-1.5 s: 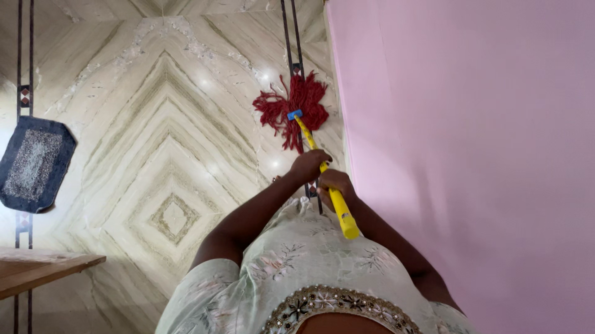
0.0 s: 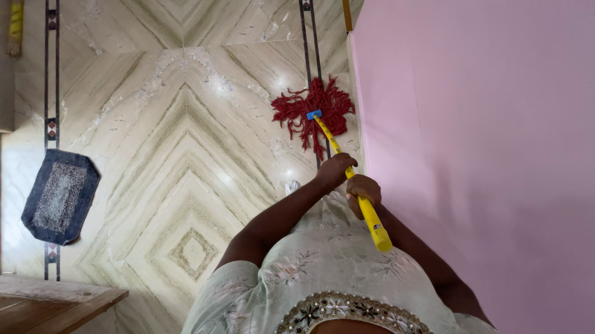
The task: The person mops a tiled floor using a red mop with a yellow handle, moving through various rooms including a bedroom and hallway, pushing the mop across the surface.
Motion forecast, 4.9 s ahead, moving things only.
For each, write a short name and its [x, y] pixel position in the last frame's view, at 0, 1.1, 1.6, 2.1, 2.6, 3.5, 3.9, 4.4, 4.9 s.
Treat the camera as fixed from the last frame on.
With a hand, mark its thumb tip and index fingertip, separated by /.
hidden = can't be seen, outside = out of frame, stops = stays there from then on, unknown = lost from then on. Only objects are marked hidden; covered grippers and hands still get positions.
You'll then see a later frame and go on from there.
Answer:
red string mop with yellow handle: [330, 138] [319, 58] [307, 19] outside outside outside outside outside outside
left hand: [347, 172]/[353, 166] [334, 93]/[337, 87] [341, 57]/[332, 62] [307, 18]/[299, 19] [310, 4]/[299, 8] outside outside outside outside
right hand: [348, 192]/[353, 193] [336, 102]/[342, 101] [327, 64]/[337, 52] [280, 2]/outside outside outside outside outside outside

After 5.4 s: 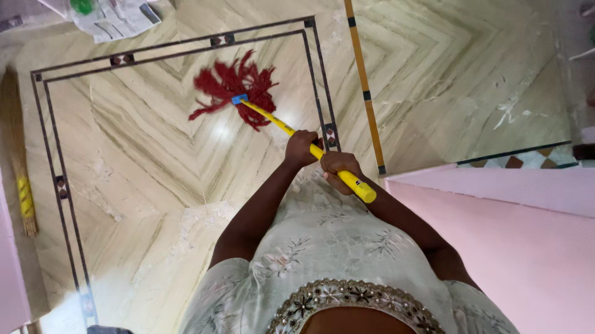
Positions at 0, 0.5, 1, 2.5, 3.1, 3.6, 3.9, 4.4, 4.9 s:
red string mop with yellow handle: [276, 122] [359, 73] [387, 67] [194, 212] [214, 249] [200, 265] [229, 271] [213, 312] outside
left hand: [322, 142]/[313, 146] [389, 117]/[382, 115] [397, 113]/[391, 109] [237, 189]/[234, 196] [238, 190]/[243, 205] [226, 219]/[228, 227] [234, 210]/[241, 220] [227, 254]/[230, 261] [229, 293]/[237, 299]
right hand: [326, 173]/[335, 176] [392, 130]/[401, 131] [382, 122]/[394, 125] [258, 235]/[256, 230] [258, 229]/[256, 221] [257, 241]/[251, 232] [260, 228]/[253, 217] [252, 271]/[247, 266] [264, 331]/[254, 327]

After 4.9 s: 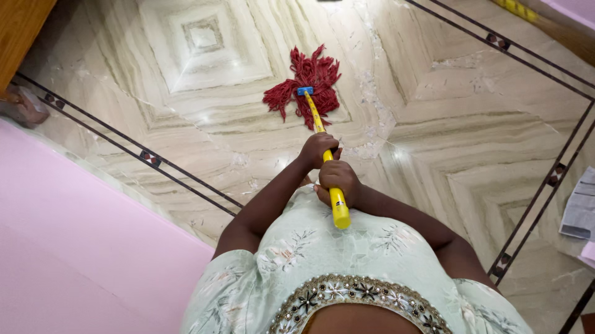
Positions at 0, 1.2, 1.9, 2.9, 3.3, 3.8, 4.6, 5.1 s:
red string mop with yellow handle: [316, 117] [298, 27] outside outside outside outside outside outside
left hand: [341, 151]/[331, 151] [329, 67]/[321, 68] [320, 35]/[314, 39] outside outside outside outside outside
right hand: [317, 189]/[329, 188] [317, 85]/[325, 80] [320, 45]/[329, 38] outside outside outside outside outside

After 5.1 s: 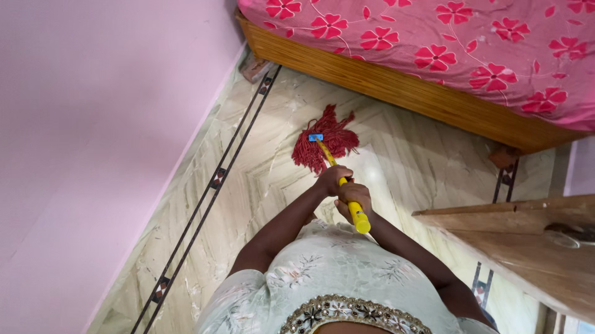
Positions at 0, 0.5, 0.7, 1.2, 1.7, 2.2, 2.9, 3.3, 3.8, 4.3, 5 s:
red string mop with yellow handle: [328, 155] [274, 144] [254, 144] [205, 189] [209, 216] [233, 247] [209, 292] [218, 297] [179, 331] [141, 328] outside
left hand: [353, 185]/[347, 182] [310, 160]/[302, 157] [289, 155]/[280, 153] [244, 168]/[236, 172] [234, 185]/[234, 194] [243, 208]/[248, 216] [218, 247]/[223, 254] [228, 246]/[229, 253] [193, 278]/[198, 286] [153, 279]/[160, 285] [143, 290]/[152, 296]
right hand: [335, 200]/[343, 202] [295, 168]/[307, 166] [270, 165]/[279, 160] [237, 175]/[242, 167] [247, 198]/[244, 185] [266, 203]/[261, 195] [238, 252]/[234, 243] [243, 262]/[235, 253] [200, 291]/[193, 284] [135, 289]/[125, 285] [136, 286]/[124, 280]

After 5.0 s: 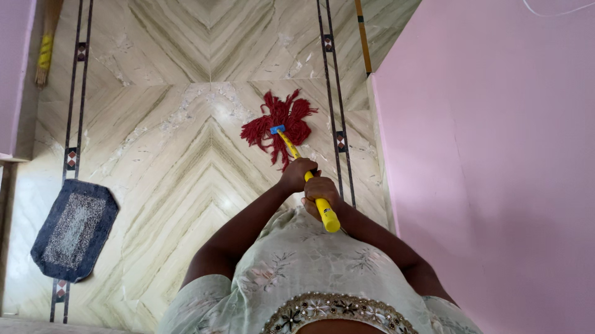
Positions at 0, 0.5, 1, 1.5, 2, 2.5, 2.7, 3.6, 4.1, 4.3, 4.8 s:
red string mop with yellow handle: [292, 148] [284, 114] [267, 87] [253, 63] [239, 59] [249, 45] [256, 32] [288, 6] [288, 6] outside outside
left hand: [320, 174]/[310, 174] [310, 144]/[302, 143] [300, 121]/[291, 121] [285, 102]/[276, 101] [269, 103]/[264, 100] [277, 83]/[269, 83] [284, 69]/[276, 70] [314, 45]/[305, 48] [311, 43]/[304, 44] [302, 42]/[297, 40] [300, 34]/[293, 33]
right hand: [304, 200]/[315, 201] [292, 160]/[300, 160] [268, 116]/[277, 116] [252, 104]/[261, 104] [240, 102]/[243, 99] [250, 78]/[257, 75] [262, 59]/[270, 57] [301, 21]/[310, 18] [301, 23]/[311, 20] [291, 26]/[297, 20] [283, 0]/outside

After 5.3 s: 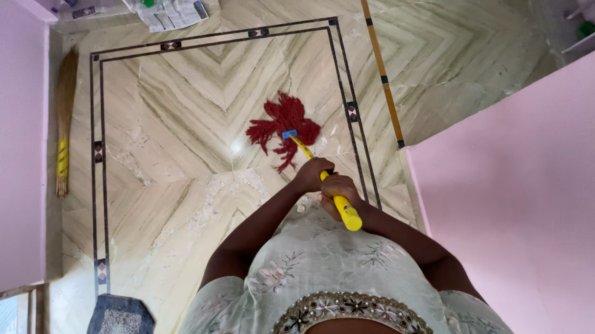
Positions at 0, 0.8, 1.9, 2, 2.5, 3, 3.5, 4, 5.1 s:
red string mop with yellow handle: [305, 149] [301, 156] [311, 148] [312, 148] [310, 159] [298, 151] [277, 151] [266, 128] [268, 129]
left hand: [336, 177]/[325, 175] [326, 192]/[322, 187] [334, 182]/[328, 179] [338, 177]/[331, 173] [339, 185]/[333, 178] [324, 181]/[321, 176] [313, 179]/[306, 177] [296, 161]/[289, 158] [298, 165]/[292, 162]
right hand: [322, 197]/[332, 200] [308, 207]/[315, 212] [321, 208]/[329, 210] [326, 200]/[336, 203] [328, 200]/[339, 203] [307, 205]/[316, 204] [290, 202]/[302, 202] [273, 181]/[280, 183] [270, 188]/[277, 188]

